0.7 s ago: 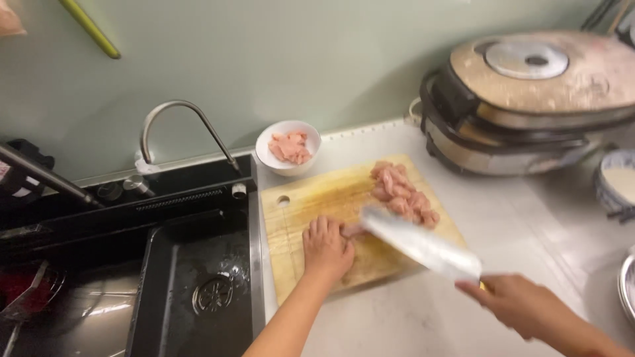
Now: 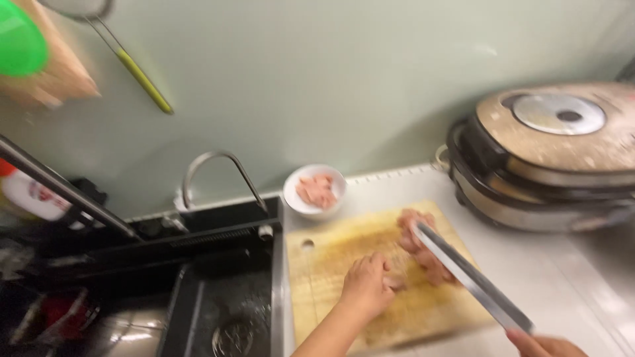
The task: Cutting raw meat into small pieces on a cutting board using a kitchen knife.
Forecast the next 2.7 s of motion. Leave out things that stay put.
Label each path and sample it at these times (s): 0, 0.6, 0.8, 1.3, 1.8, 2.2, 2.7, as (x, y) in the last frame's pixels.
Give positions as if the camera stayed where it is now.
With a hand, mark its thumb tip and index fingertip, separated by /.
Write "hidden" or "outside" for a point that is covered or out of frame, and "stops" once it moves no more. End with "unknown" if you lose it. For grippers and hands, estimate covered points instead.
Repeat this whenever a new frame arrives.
steel cleaver knife: (476, 283) (485, 268) (484, 274) (431, 267) (413, 300) (418, 306) (426, 323)
small piece of raw meat: (393, 281) (375, 279) (369, 278) (355, 276) stops
left hand: (384, 278)/(382, 265) (398, 247)/(399, 227) (402, 256)/(400, 239) (342, 288)/(332, 271) (327, 293)/(324, 292) stops
right hand: (511, 331)/(529, 356) (515, 321)/(530, 354) (515, 327)/outside (457, 336)/(473, 353) (436, 347)/outside (444, 356)/outside outside

